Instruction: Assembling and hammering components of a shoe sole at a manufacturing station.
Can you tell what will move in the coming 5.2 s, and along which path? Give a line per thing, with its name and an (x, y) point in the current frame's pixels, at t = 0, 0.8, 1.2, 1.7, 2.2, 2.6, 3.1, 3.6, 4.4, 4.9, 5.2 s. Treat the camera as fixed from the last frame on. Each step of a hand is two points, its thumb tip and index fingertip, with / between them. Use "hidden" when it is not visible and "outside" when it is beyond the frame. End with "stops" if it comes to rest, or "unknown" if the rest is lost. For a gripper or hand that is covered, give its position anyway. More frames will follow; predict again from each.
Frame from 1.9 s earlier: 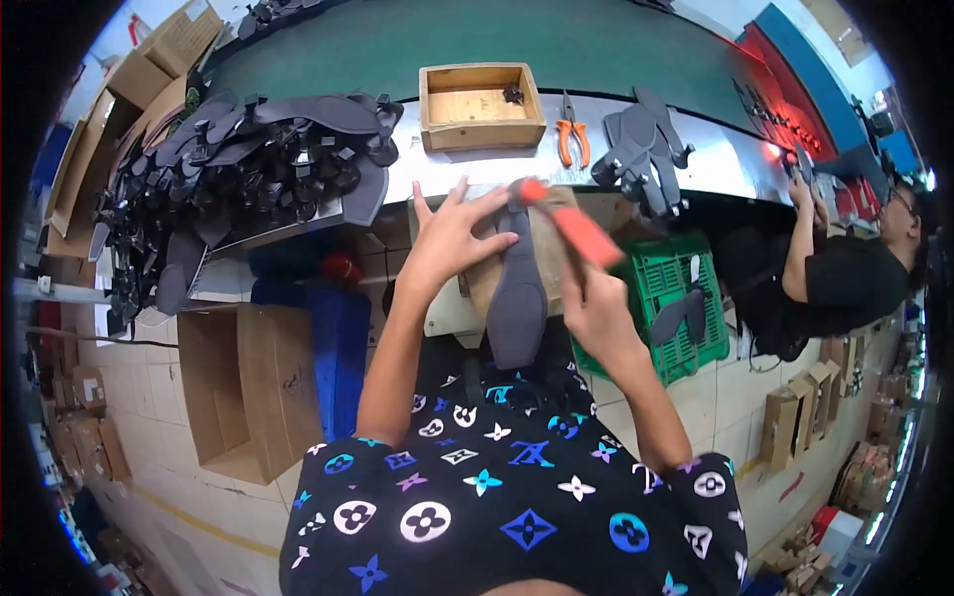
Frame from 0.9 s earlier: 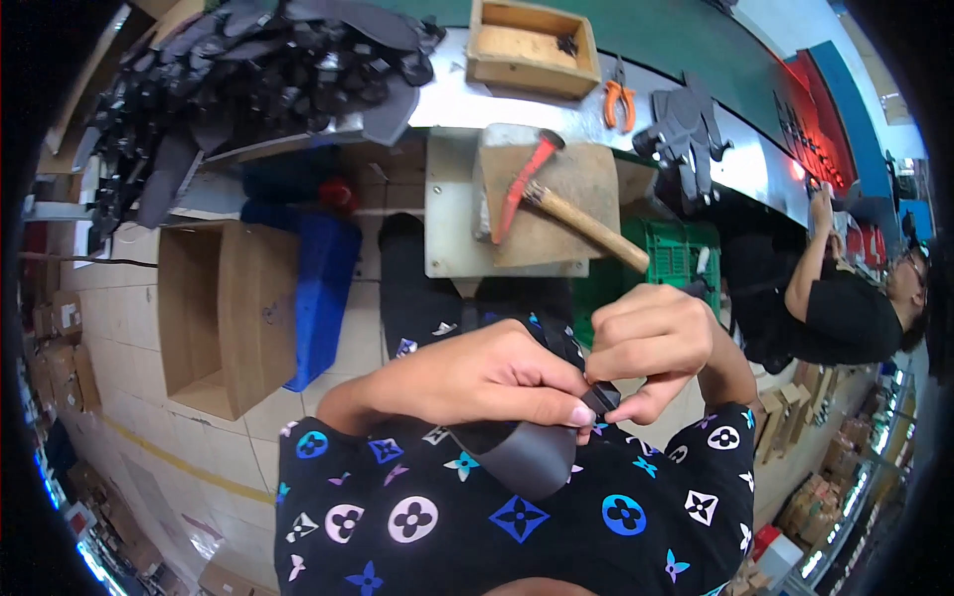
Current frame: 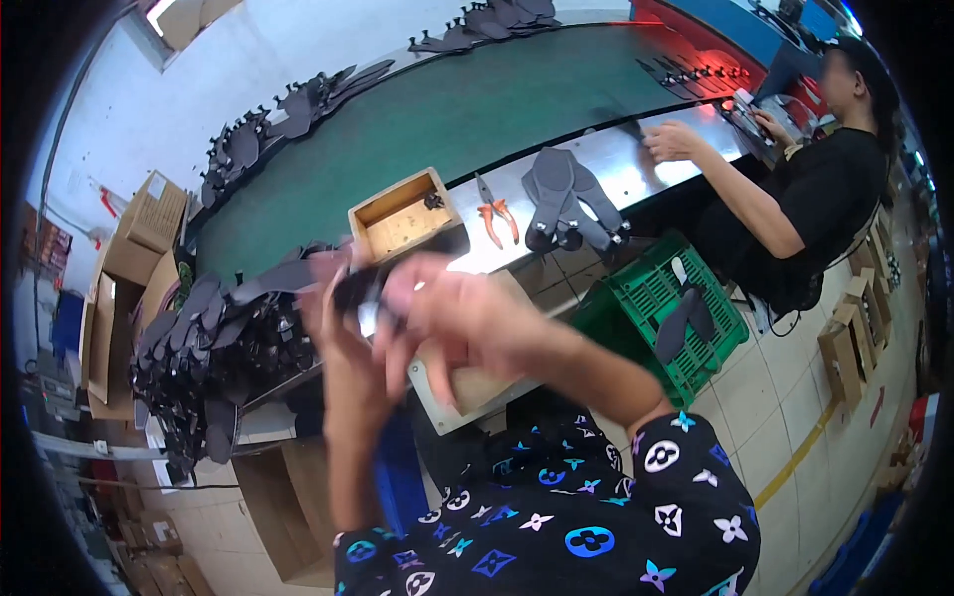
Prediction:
red-headed hammer with wooden handle: (500, 352) (615, 347) (609, 278) (548, 240) (555, 265) (572, 285) (461, 255) (450, 301) (526, 273) (504, 307) (518, 267)
dark gray heeled shoe sole: (362, 291) (473, 347) (473, 347) (473, 347) (473, 347) (473, 347) (508, 354) (499, 371) (499, 372) (509, 372) (512, 428)
small black heel tip: hidden hidden (409, 209) (456, 357) (473, 372) (485, 381) (458, 291) (460, 296) (465, 303) (484, 336) (498, 359)
left hand: (392, 335)/(341, 291) (420, 204)/(413, 195) (404, 211)/(402, 206) (454, 376)/(432, 364) (475, 407)/(473, 395) (468, 388)/(460, 372) (464, 304)/(458, 292) (472, 317)/(458, 307) (482, 332)/(415, 279) (487, 340)/(453, 287) (497, 386)/(501, 369)
right hand: (408, 287)/(394, 300) (604, 382)/(604, 371) (566, 306)/(559, 281) (469, 364)/(452, 349) (485, 387)/(478, 363) (497, 392)/(495, 371) (471, 299)/(464, 280) (494, 310)/(477, 293) (539, 334)/(533, 305) (547, 340)/(539, 324) (542, 316)/(537, 295)

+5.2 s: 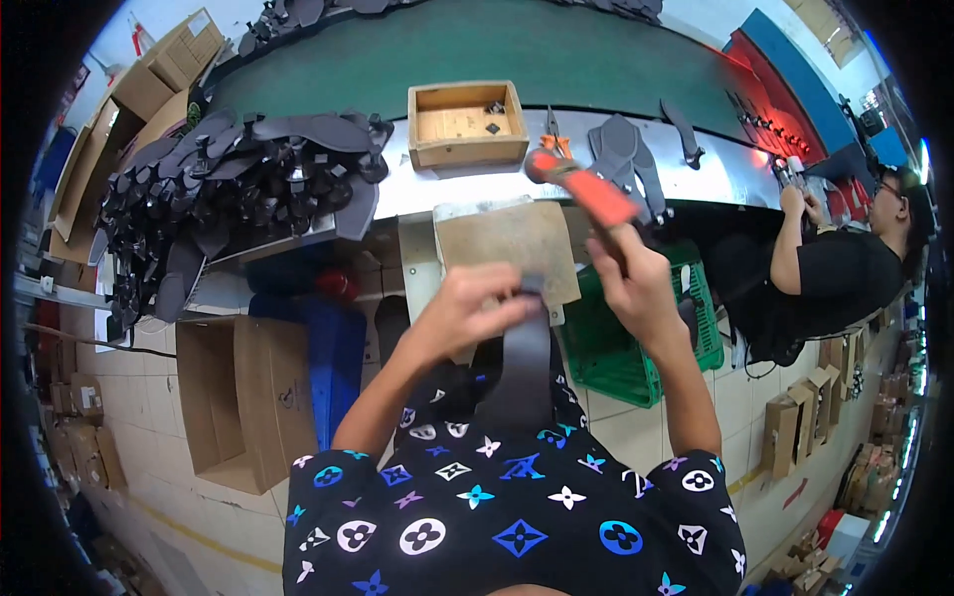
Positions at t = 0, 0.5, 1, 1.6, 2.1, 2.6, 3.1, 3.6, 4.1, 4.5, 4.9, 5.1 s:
red-headed hammer with wooden handle: (587, 197) (502, 287) stops
dark gray heeled shoe sole: (522, 358) (534, 426) (548, 453) (537, 436) (514, 412) (528, 390) (519, 380) (512, 395) (545, 421) stops
small black heel tip: (532, 280) (544, 360) (560, 400) (541, 376) (515, 352) (537, 324) (525, 317) (517, 330) (558, 355) stops
left hand: (522, 307)/(530, 292) (544, 379)/(559, 411) (556, 432)/(576, 426) (546, 402)/(553, 423) (519, 377)/(534, 397) (540, 337)/(546, 360) (531, 329)/(536, 348) (522, 344)/(526, 366) (563, 377)/(567, 399) stops
right hand: (594, 253)/(598, 230) (572, 348)/(517, 362) (593, 372)/(529, 407) (644, 335)/(598, 280) (588, 455)/(588, 468) (571, 343)/(565, 343) (559, 273)/(552, 273) (554, 379)/(548, 382) (618, 311)/(608, 360) (588, 322)/(541, 323) (567, 334)/(553, 340) (576, 327)/(538, 331)

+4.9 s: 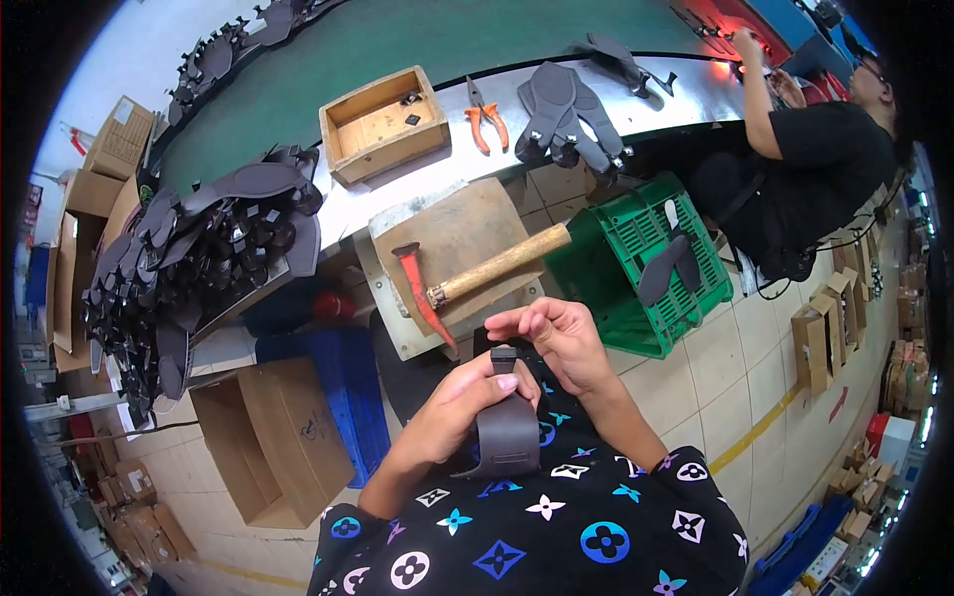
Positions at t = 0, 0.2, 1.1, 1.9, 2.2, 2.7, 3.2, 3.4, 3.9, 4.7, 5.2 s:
dark gray heeled shoe sole: (507, 426) (516, 423) (505, 424) (525, 424) (523, 427) (525, 446) (514, 452) (507, 463) (497, 429) (104, 200) hidden
small black heel tip: (504, 353) (513, 352) (501, 353) (520, 355) (519, 360) (523, 379) (517, 382) (508, 394) (478, 357) (76, 278) hidden
left hand: (513, 376)/(530, 395) (520, 374)/(534, 394) (505, 375)/(525, 392) (524, 380)/(540, 402) (524, 384)/(541, 409) (527, 402)/(543, 419) (514, 406)/(530, 427) (516, 424)/(525, 435) (490, 388)/(505, 388) (79, 260)/(91, 263) (126, 311)/(125, 297)
right hand: (530, 321)/(519, 330) (533, 314)/(497, 325) (526, 329)/(488, 344) (545, 339)/(490, 369) (557, 347)/(494, 375) (543, 361)/(497, 391) (549, 314)/(478, 319) (526, 265)/(519, 248) (510, 376)/(466, 312) (557, 213)/(535, 201) (677, 96)/(688, 98)

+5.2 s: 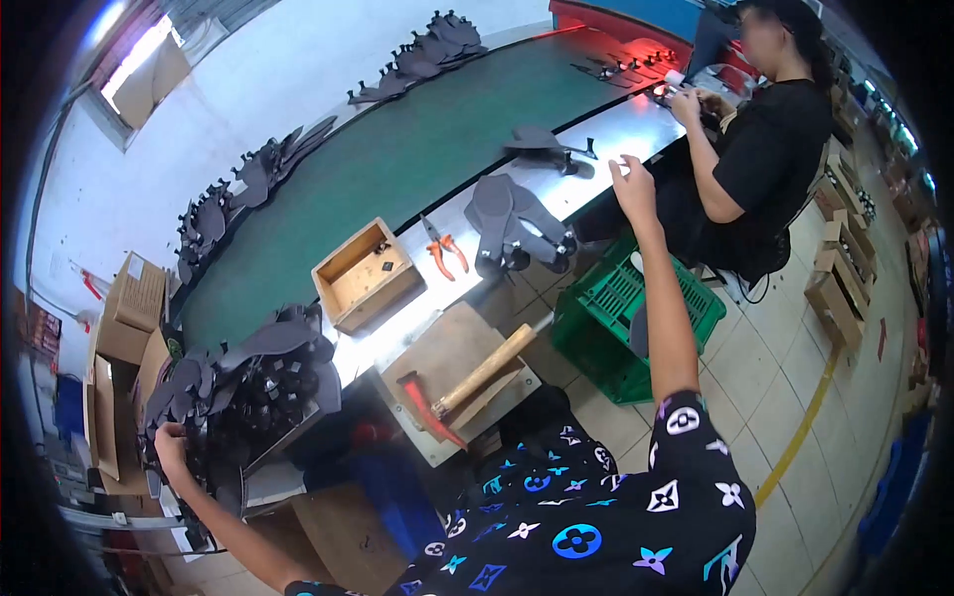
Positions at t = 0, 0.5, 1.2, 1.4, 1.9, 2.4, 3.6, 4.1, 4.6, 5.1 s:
red-headed hammer with wooden handle: (456, 395) (456, 395) (603, 343) (609, 348) (569, 291) (461, 263) (414, 315) (420, 290) (501, 330) (433, 349)
dark gray heeled shoe sole: (546, 143) (465, 159) (446, 395) (442, 399) (442, 399) (442, 399) (469, 396) (465, 401) (464, 398) (472, 402)
small black heel tip: (388, 267) (388, 267) (388, 267) (388, 267) (410, 292) (442, 326) (430, 329) (433, 330) (432, 331) hidden
left hand: (181, 442)/(177, 430) (324, 354)/(257, 309) (436, 340)/(390, 325) (383, 259)/(373, 252) (397, 251)/(392, 251) (435, 346)/(425, 338) (437, 343)/(426, 329) (433, 344)/(428, 328) (448, 357)/(392, 312) (443, 363)/(427, 341)
right hand: (611, 160)/(623, 155) (467, 163)/(459, 178) (614, 371)/(617, 395) (602, 379)/(609, 386) (542, 340)/(533, 335) (446, 338)/(445, 323) (434, 337)/(432, 325) (452, 342)/(447, 317) (503, 379)/(487, 345) (479, 383)/(479, 372)

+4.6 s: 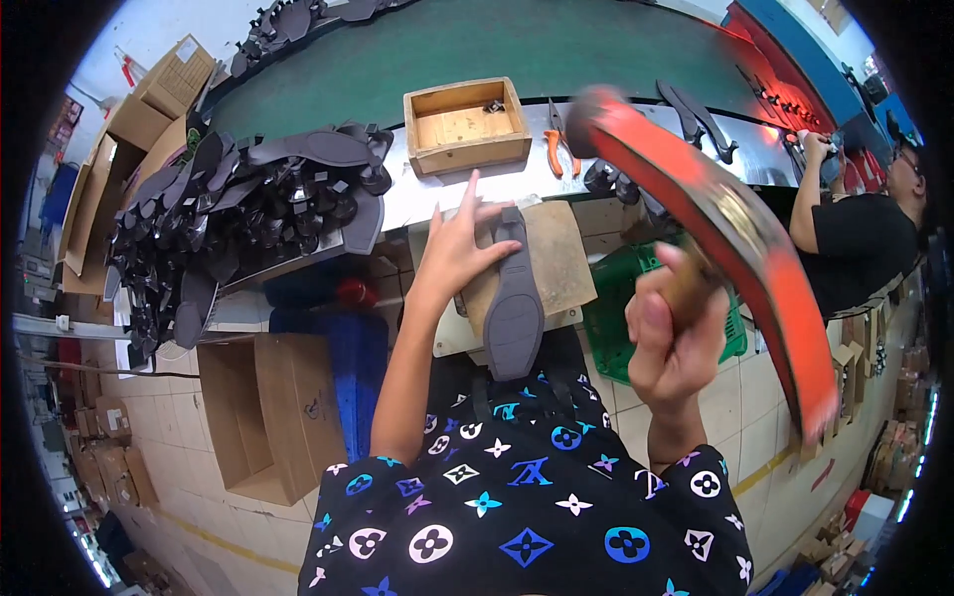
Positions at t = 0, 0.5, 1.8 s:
red-headed hammer with wooden handle: (713, 246) (544, 228) (449, 280)
dark gray heeled shoe sole: (513, 298) (517, 306) (530, 531)
small black heel tip: (508, 213) hidden (498, 475)
left hand: (519, 247)/(477, 173) (509, 251)/(499, 220) (557, 508)/(563, 503)
right hand: (640, 296)/(642, 252) (565, 288)/(570, 277) (573, 496)/(553, 458)

